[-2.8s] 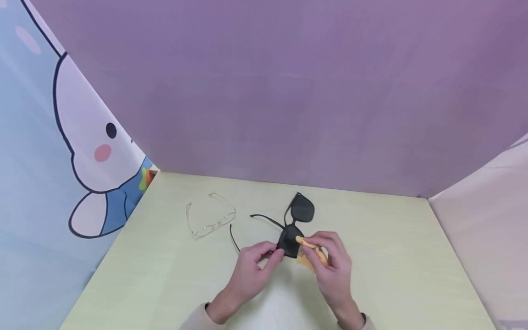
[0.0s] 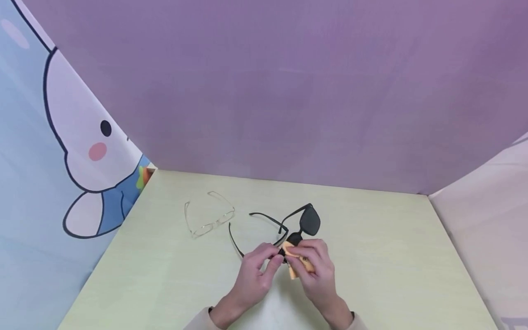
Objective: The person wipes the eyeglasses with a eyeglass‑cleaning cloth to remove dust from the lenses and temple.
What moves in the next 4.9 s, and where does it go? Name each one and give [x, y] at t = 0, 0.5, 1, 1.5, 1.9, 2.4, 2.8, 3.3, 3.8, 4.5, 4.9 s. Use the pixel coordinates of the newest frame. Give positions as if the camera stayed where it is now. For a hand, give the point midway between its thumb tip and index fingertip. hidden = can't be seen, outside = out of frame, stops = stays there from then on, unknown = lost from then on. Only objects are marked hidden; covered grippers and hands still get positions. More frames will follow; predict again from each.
black sunglasses: [300, 232] [296, 232] [291, 227] [292, 227] [293, 230] [293, 231] [291, 226] [299, 238] stops
orange cleaning cloth: [296, 259] [306, 244] [292, 253] [301, 241] [301, 248] [290, 257] [302, 247] [308, 239] stops
left hand: [283, 258] [282, 261] [276, 254] [277, 258] [278, 258] [277, 259] [276, 258] [278, 267] stops
right hand: [289, 253] [297, 236] [284, 248] [291, 232] [293, 238] [281, 250] [294, 239] [300, 230] stops

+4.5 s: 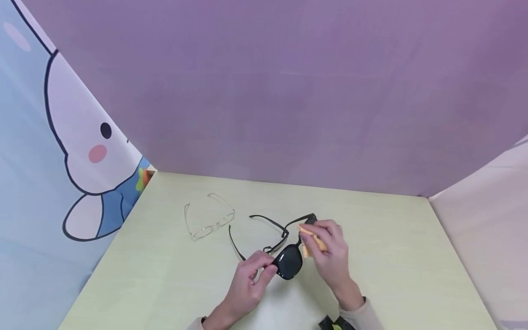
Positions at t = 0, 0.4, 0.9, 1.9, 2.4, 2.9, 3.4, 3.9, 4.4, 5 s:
black sunglasses: [299, 241] [300, 242] [301, 241] [297, 241] [296, 240] [291, 239] [294, 242] [288, 238] [283, 235] [287, 236]
orange cleaning cloth: [311, 240] [312, 241] [314, 240] [322, 230] [310, 242] [313, 237] [313, 231] [309, 247] [313, 248] [317, 247]
left hand: [277, 269] [277, 269] [279, 268] [274, 268] [274, 269] [270, 268] [272, 271] [267, 266] [261, 261] [268, 264]
right hand: [302, 230] [303, 231] [305, 231] [314, 220] [302, 232] [305, 227] [302, 223] [301, 238] [305, 238] [311, 236]

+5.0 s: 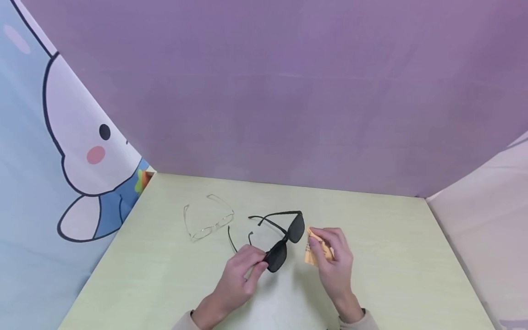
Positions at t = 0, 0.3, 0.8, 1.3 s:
orange cleaning cloth: [316, 247] [303, 252] [285, 262] [280, 264]
right hand: [309, 237] [294, 242] [274, 252] [269, 252]

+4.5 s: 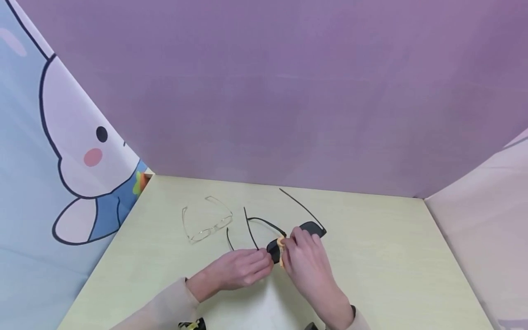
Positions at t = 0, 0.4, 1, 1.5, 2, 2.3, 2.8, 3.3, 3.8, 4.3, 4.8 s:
black sunglasses: [295, 238] [294, 241] [293, 239] [292, 241] [295, 241] [293, 240] [291, 242] [286, 243] [289, 244] stops
orange cleaning cloth: [283, 250] [285, 254] [278, 262] [273, 257] [283, 263] [291, 248] [296, 240] [302, 236] [299, 236] [292, 245] [294, 235]
right hand: [284, 246] [282, 247] [276, 254] [271, 256] [280, 255] [291, 239] [296, 234] [302, 231] [299, 233] [291, 239] [293, 236]

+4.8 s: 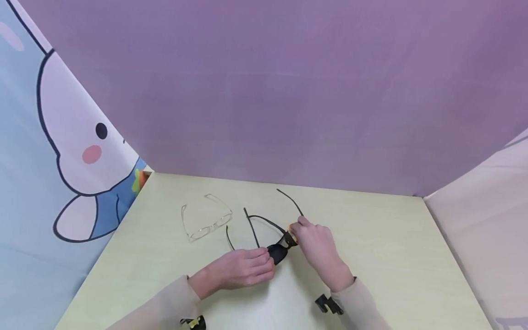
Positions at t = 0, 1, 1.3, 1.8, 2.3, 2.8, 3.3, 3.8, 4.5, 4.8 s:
black sunglasses: [286, 246] [289, 247] [293, 249] [292, 250] [292, 239] [284, 218] [276, 202] [279, 202] [271, 202] [268, 201]
orange cleaning cloth: [293, 234] [287, 239] [295, 237] [289, 238] [292, 235] [306, 241] [286, 243] [279, 244] [271, 246] [272, 246]
left hand: [269, 267] [270, 268] [270, 268] [272, 272] [270, 262] [267, 243] [259, 233] [267, 232] stops
right hand: [292, 235] [283, 236] [293, 238] [289, 235] [294, 230] [304, 238] [285, 242] [279, 245] [268, 245] [268, 245]

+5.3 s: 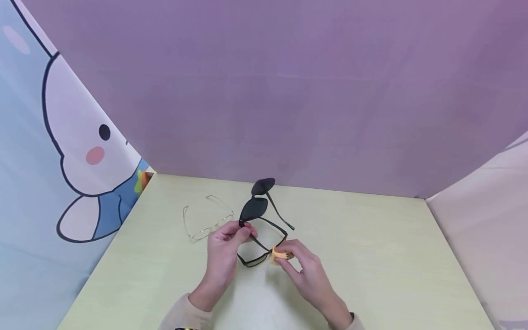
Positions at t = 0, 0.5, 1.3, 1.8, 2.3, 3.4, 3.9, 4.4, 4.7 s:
black sunglasses: [257, 197] [264, 208] [253, 208] [255, 208] [254, 208] [242, 206] [244, 208] [275, 228] [288, 240]
orange cleaning cloth: [280, 256] [267, 255] [272, 261] [265, 253] [265, 256] [296, 246] [309, 236] [310, 219] [311, 219]
left hand: [249, 228] [257, 239] [248, 240] [258, 242] [250, 240] [237, 240] [238, 243] [262, 269] [270, 278]
right hand: [273, 257] [263, 259] [267, 267] [262, 258] [262, 259] [293, 250] [307, 236] [308, 217] [301, 217]

